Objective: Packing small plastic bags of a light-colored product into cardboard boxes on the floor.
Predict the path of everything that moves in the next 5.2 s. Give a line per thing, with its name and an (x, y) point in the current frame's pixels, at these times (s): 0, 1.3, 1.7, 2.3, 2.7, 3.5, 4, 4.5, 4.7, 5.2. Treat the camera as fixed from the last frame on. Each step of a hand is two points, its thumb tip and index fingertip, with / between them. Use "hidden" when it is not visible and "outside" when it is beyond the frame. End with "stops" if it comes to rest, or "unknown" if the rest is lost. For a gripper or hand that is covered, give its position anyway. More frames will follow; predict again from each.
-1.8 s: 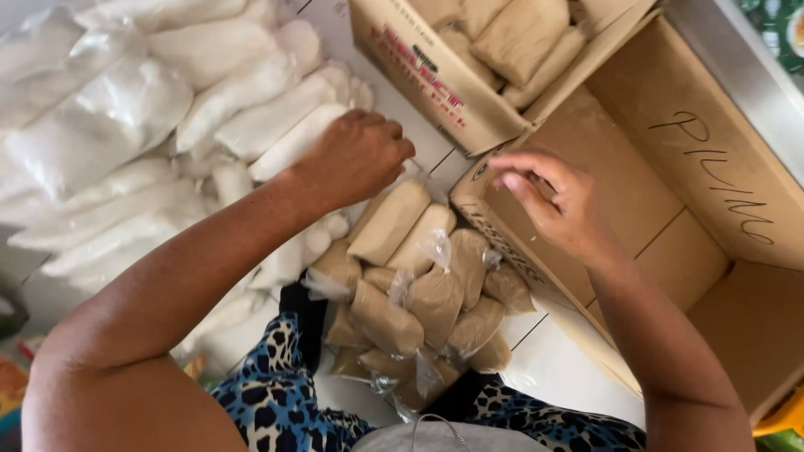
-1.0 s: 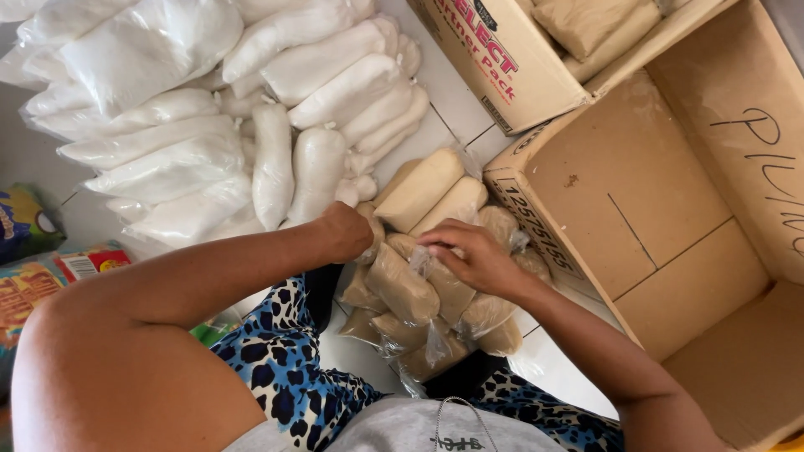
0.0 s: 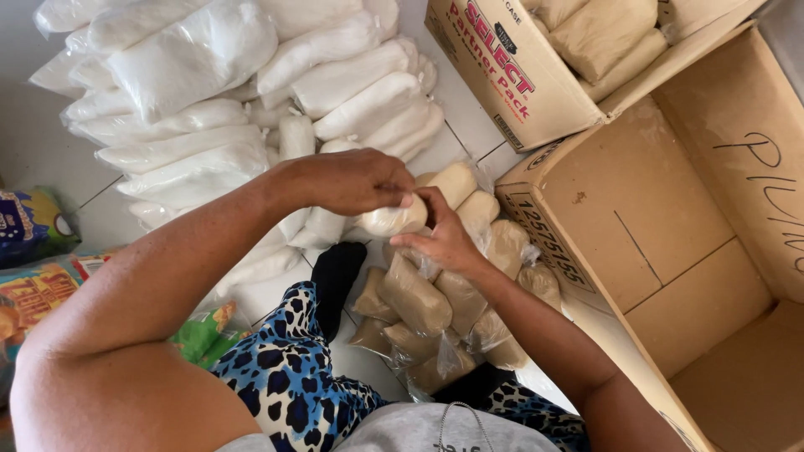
tan sugar bag: (392, 218) (471, 187) (480, 180) (540, 140) outside (577, 68) (571, 75) (580, 68) (587, 66) (580, 74)
left hand: (405, 210)/(400, 209) (448, 218)/(448, 170) (450, 223)/(459, 159) (501, 142)/(509, 109) outside (556, 44)/(569, 35) (554, 56)/(563, 63) (542, 54)/(554, 70) (540, 58)/(553, 74) (539, 73)/(565, 79)
right hand: (393, 243)/(406, 197) (465, 224)/(484, 173) (467, 219)/(494, 161) (521, 188)/(549, 132) (654, 44)/outside (574, 83)/(570, 65) (583, 104)/(573, 74) (597, 81)/(571, 59) (591, 87)/(570, 59) (599, 67)/(579, 51)

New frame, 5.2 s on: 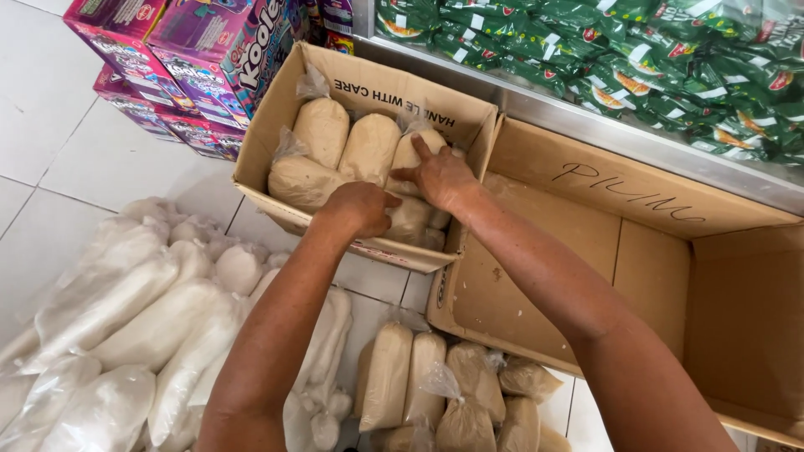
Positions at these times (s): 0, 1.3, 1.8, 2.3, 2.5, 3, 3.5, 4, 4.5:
tan sugar bag: (465, 428) (465, 428) (476, 412) (473, 416) (478, 406) (475, 384) (470, 357) (429, 206) (347, 106)
left hand: (377, 220)/(399, 204) (416, 390)/(424, 388) (437, 410)/(441, 393) (455, 423)/(448, 384) (455, 451)/(462, 370) (476, 415)/(468, 369) (462, 367)/(453, 322) (408, 245)/(390, 194) (340, 136)/(306, 81)
right hand: (414, 179)/(392, 175) (513, 419)/(504, 386) (483, 445)/(488, 377) (482, 435)/(485, 401) (491, 414)/(493, 386) (491, 399)/(484, 343) (485, 379)/(469, 328) (438, 258)/(443, 179) (355, 128)/(367, 103)

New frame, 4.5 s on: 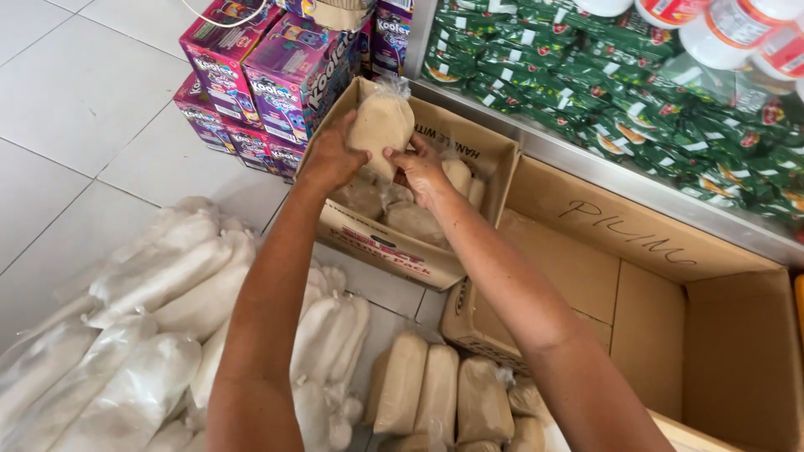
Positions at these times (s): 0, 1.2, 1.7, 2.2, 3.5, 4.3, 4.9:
tan sugar bag: (381, 131) (349, 133) (362, 150) hidden hidden hidden hidden
tan sugar bag: (526, 436) (526, 436) (526, 436) (526, 436) (520, 430) (484, 378) (460, 354)
left hand: (371, 154)/(349, 108) (359, 175)/(351, 156) (372, 174)/(364, 163) (405, 198)/(399, 199) (457, 416)/(464, 416) (480, 419)/(478, 372) (453, 390)/(453, 356)
right hand: (384, 149)/(393, 133) (365, 174)/(380, 136) (388, 194)/(380, 170) (451, 278)/(441, 264) (515, 418)/(536, 415) (486, 373)/(498, 355) (479, 339)/(467, 324)

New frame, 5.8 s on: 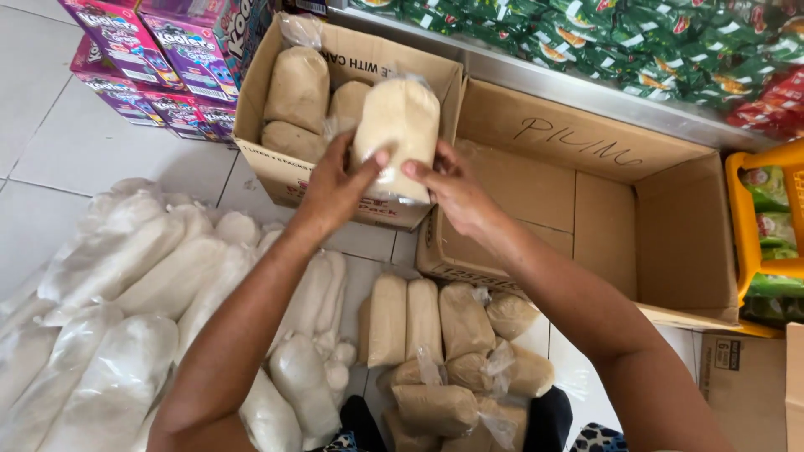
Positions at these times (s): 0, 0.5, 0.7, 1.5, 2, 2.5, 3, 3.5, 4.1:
tan sugar bag: (397, 138) (371, 69) (369, 75) (358, 83) (352, 87) (356, 85) (360, 84) stops
long pale sugar bag: (387, 320) (387, 320) (387, 320) (387, 320) (387, 320) (387, 320) (387, 320) (397, 298) (399, 304)
left hand: (387, 152)/(358, 132) (369, 85)/(336, 56) (366, 102)/(337, 53) (335, 111)/(343, 88) (339, 114)/(355, 101) (363, 103)/(369, 95) (416, 242)/(419, 227) (408, 321)/(374, 276) (409, 314)/(378, 289)
right hand: (407, 171)/(410, 147) (382, 81)/(392, 73) (379, 86)/(384, 88) (372, 124)/(382, 83) (371, 128)/(370, 92) (393, 152)/(382, 138) (430, 263)/(422, 253) (420, 320)/(408, 297) (412, 317)/(409, 286)

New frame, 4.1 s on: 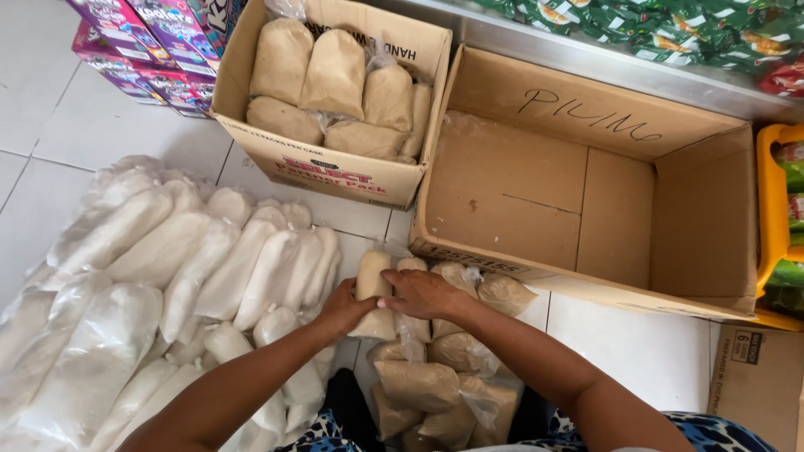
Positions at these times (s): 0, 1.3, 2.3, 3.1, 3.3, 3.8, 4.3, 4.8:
long pale sugar bag: (373, 294) (404, 216) (422, 100) (414, 110) (414, 109) (415, 98) stops
tan sugar bag: (364, 311) (364, 311) (364, 311) (364, 311) (364, 311) (364, 311) (376, 299) (375, 312)
left hand: (385, 303)/(360, 277) (409, 273)/(389, 229) (432, 148)/(410, 131) (413, 153)/(414, 152) (416, 148)/(417, 149) (392, 243)/(400, 229) (385, 293)/(365, 254) (385, 311)/(370, 281)
right hand: (385, 307)/(386, 276) (411, 204)/(411, 157) (419, 82)/(416, 59) (414, 94)/(419, 89) (417, 93)/(415, 81) (453, 208)/(446, 203) (420, 318)/(410, 313) (421, 310)/(409, 294)

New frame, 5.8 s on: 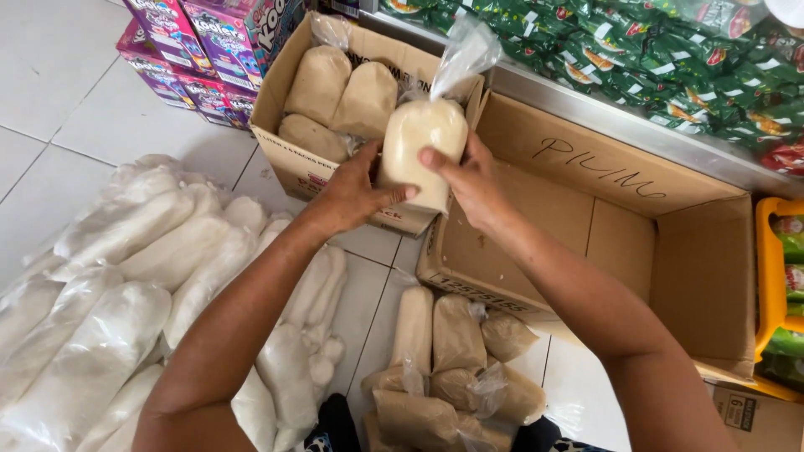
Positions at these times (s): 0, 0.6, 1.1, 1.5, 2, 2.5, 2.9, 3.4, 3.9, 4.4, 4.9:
tan sugar bag: (422, 153) (411, 97) (414, 106) (413, 106) (414, 108) (414, 108) (412, 103) hidden hidden hidden hidden
tan sugar bag: (416, 419) (416, 419) (416, 419) (416, 419) (416, 419) (416, 419) (416, 419) (416, 419) (416, 419) (418, 395) (416, 392)
left hand: (417, 193)/(397, 144) (407, 122)/(382, 101) (408, 121)/(387, 101) (409, 126)/(388, 102) (405, 136)/(390, 112) (398, 143)/(396, 110) (396, 140)/(401, 133) unknown
right hand: (425, 161)/(440, 127) (409, 136)/(431, 100) (416, 121)/(430, 110) (410, 149)/(430, 115) (406, 160)/(417, 126) (402, 156)/(410, 143) (403, 160)/(410, 140) unknown

